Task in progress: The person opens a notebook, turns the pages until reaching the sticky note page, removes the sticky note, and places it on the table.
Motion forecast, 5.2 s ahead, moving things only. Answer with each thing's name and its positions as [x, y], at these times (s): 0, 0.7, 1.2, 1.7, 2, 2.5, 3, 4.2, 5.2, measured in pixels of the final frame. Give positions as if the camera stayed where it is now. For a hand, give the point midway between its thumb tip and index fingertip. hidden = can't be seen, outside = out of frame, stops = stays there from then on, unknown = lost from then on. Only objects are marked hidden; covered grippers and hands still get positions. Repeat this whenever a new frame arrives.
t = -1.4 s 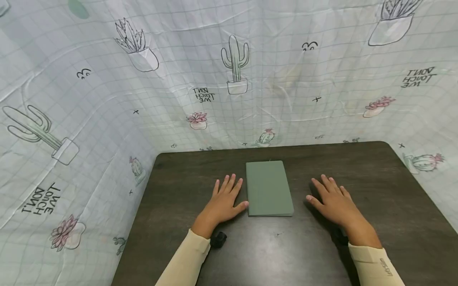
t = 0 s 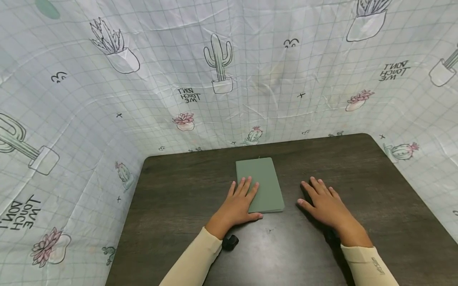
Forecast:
green notebook: [260, 184] [259, 184] [257, 183] [254, 185] [252, 185] [240, 185] stops
right hand: [304, 192] [286, 191] [281, 191] stops

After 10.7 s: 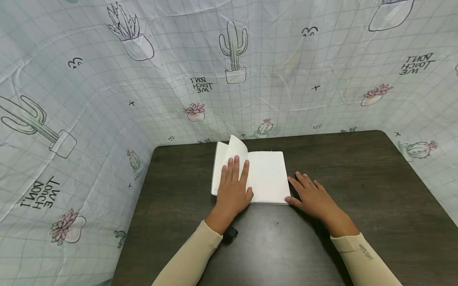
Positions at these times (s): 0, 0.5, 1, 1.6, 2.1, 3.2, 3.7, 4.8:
left hand: [252, 174] [259, 179] [258, 182] [254, 185] [253, 186] [254, 188] [263, 188] [269, 190]

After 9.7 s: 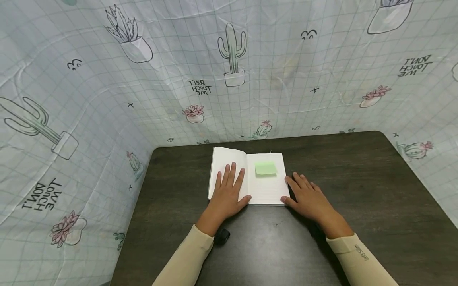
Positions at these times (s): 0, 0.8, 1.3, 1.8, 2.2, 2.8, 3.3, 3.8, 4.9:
light green sticky note: [266, 169] [266, 169] [266, 169] [266, 169] [266, 169] [262, 170] [262, 167] [269, 160] [304, 165]

